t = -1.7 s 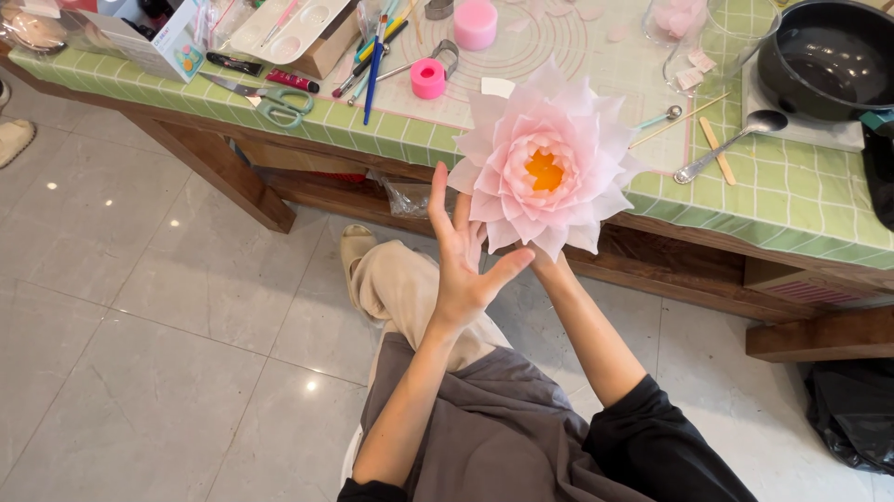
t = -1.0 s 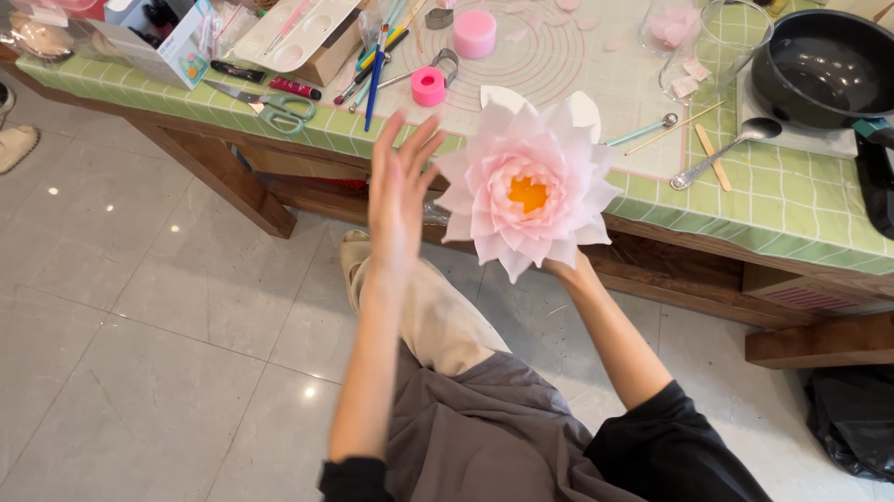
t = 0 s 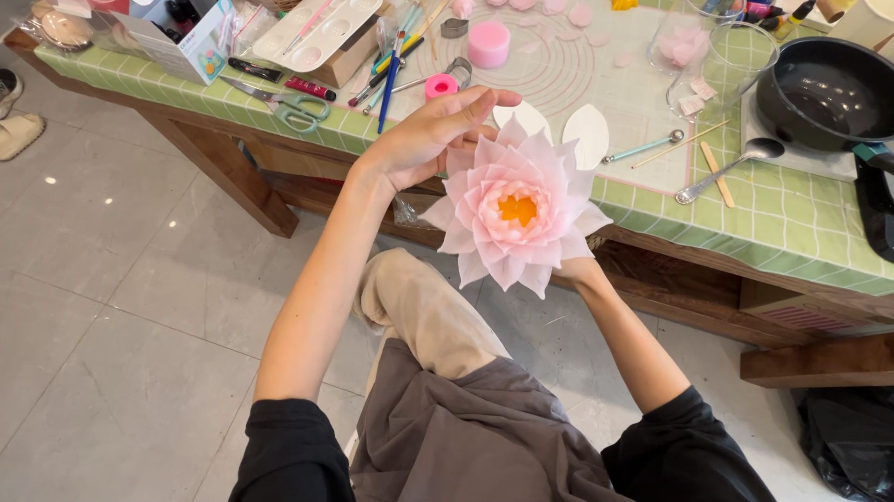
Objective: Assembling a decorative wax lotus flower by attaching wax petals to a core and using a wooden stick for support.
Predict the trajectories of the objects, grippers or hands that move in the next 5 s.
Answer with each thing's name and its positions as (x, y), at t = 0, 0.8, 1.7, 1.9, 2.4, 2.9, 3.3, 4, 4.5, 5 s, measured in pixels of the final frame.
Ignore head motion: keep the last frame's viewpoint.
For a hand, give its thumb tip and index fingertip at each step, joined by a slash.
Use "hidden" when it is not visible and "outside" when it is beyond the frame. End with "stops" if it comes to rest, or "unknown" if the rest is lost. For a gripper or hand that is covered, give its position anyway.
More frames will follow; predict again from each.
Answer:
pink wax lotus flower on a wooden stick: (517, 208) (524, 195) outside outside outside outside outside outside stops
left hand: (488, 94)/(519, 101) (453, 91)/(489, 100) outside outside outside outside outside outside outside outside
right hand: (517, 251)/(523, 204) (519, 235)/(524, 201) outside outside outside outside outside outside stops

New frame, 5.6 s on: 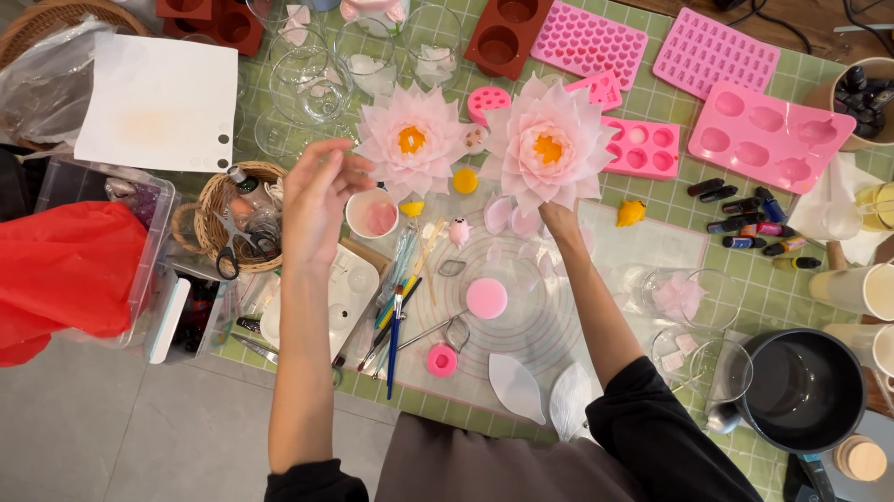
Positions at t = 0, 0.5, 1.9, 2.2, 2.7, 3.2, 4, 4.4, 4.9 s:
pink wax lotus flower on a wooden stick: (548, 145) (548, 181) (484, 436) (480, 440) (517, 439) (530, 453) outside outside outside
left hand: (336, 151)/(349, 141) (533, 45)/(556, 65) outside outside outside outside outside outside outside
right hand: (528, 172)/(538, 147) (548, 222)/(559, 173) (502, 467)/(503, 422) (514, 478)/(517, 437) (527, 493)/(530, 453) (546, 489)/(554, 448) outside/(597, 491) outside outside

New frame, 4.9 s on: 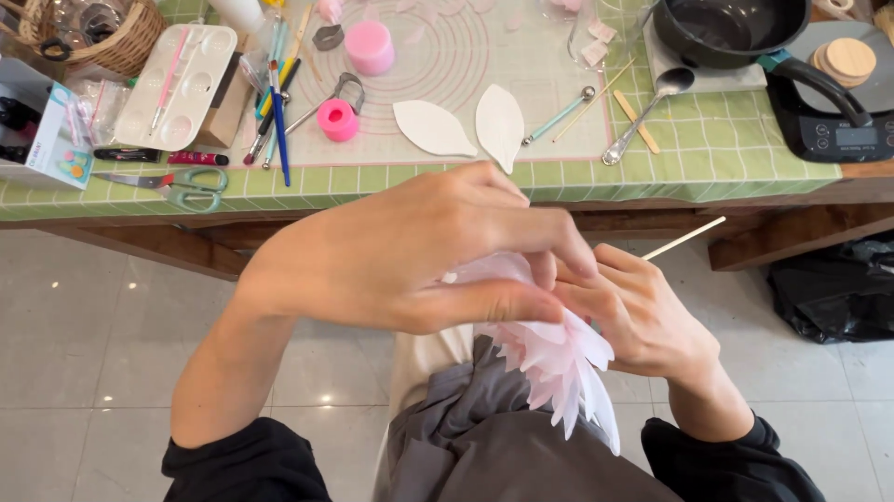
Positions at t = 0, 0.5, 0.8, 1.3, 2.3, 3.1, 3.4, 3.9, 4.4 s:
pink wax lotus flower on a wooden stick: (550, 339) (558, 349) (567, 304) (564, 290) (560, 279) (576, 251) (578, 227) (583, 227) (588, 206)
left hand: (556, 322)/(579, 279) (591, 263)/(590, 259) (571, 184)/(573, 185) (536, 223)/(576, 186) (532, 205)/(579, 169) (581, 101)/(610, 119) (550, 143)/(567, 116) (560, 143)/(580, 108) (518, 91)/(535, 72)
right hand: (564, 318)/(561, 283) (562, 334)/(561, 285) (583, 287)/(581, 252) (596, 272)/(587, 246) (586, 292)/(585, 242) (585, 236)/(586, 201) (579, 284)/(584, 247) (577, 225)/(588, 180) (570, 214)/(588, 165)

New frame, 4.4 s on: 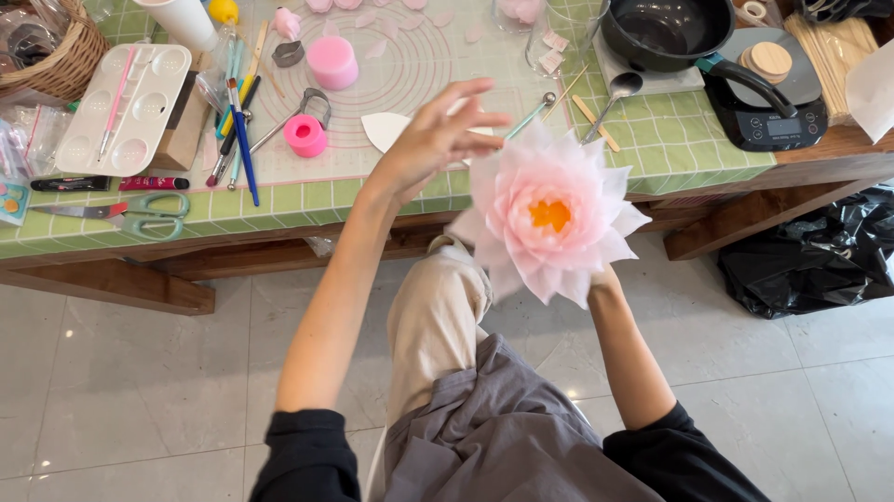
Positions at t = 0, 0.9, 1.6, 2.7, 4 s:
pink wax lotus flower on a wooden stick: (549, 215) (489, 230) (508, 205) (622, 197) (694, 214)
left hand: (475, 109)/(489, 90) (466, 241)/(458, 199) (452, 233)/(457, 200) (645, 306)/(669, 264) (518, 265)/(511, 237)
right hand: (533, 223)/(545, 176) (486, 258)/(501, 214) (528, 284)/(554, 246) (610, 300)/(657, 278) (637, 213)/(682, 206)

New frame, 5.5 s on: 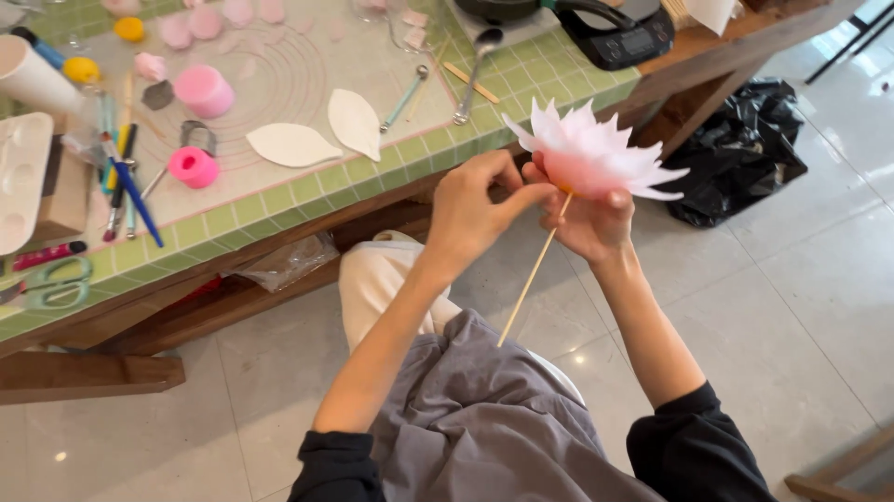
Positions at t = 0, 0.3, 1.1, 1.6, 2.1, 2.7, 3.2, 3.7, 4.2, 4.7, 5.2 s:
pink wax lotus flower on a wooden stick: (590, 156) (566, 162) (521, 119) (517, 118) (532, 88) (588, 65) (663, 70) (656, 74) (654, 75) (655, 73) (641, 66)
pale pink wax petal: hidden hidden hidden hidden hidden outside outside outside (521, 16) (514, 14) (510, 33)
left hand: (551, 195)/(510, 195) (548, 190)/(496, 192) (408, 151)/(394, 143) (223, 22)/(228, 17) (231, 26)/(228, 25) outside (501, 2)/outside (509, 6)/outside (519, 10)/outside (501, 5)/outside (507, 16)/(517, 15)
right hand: (612, 197)/(540, 157) (571, 207)/(521, 155) (543, 139)/(482, 131) (525, 135)/(488, 119) (548, 99)/(504, 93) (597, 83)/(561, 62) (674, 93)/(633, 70) (667, 96)/(634, 71) (666, 95)/(635, 70) (669, 91)/(633, 71) (650, 85)/(624, 59)

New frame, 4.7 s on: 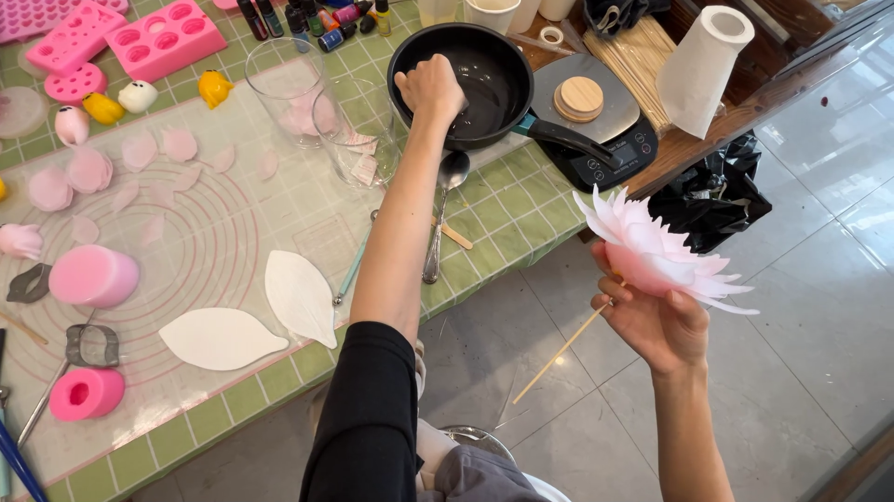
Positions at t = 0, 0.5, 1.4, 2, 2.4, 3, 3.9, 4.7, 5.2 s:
pink wax lotus flower on a wooden stick: (654, 257) (639, 255) (632, 233) (666, 318) (673, 342) (666, 341) (672, 343) (680, 372) (678, 376)
pale pink wax petal: (462, 106) (460, 129) (545, 160) (639, 381) (652, 416) (673, 445) (677, 451) (675, 456) (656, 396)
left hand: (447, 96)/(445, 88) (455, 111)/(467, 109) (522, 155)/(527, 133) (633, 385)/(650, 367) (637, 414)/(672, 420) (661, 460)/(653, 485) (660, 475)/(668, 491) (647, 471)/(627, 490) (649, 468)/(607, 482)
right hand: (678, 297)/(622, 237) (658, 298)/(613, 229) (686, 265)/(579, 230) (698, 362)/(597, 284) (710, 398)/(604, 310) (716, 403)/(624, 334) (721, 402)/(634, 345) (741, 426)/(641, 371) (749, 437)/(623, 371)

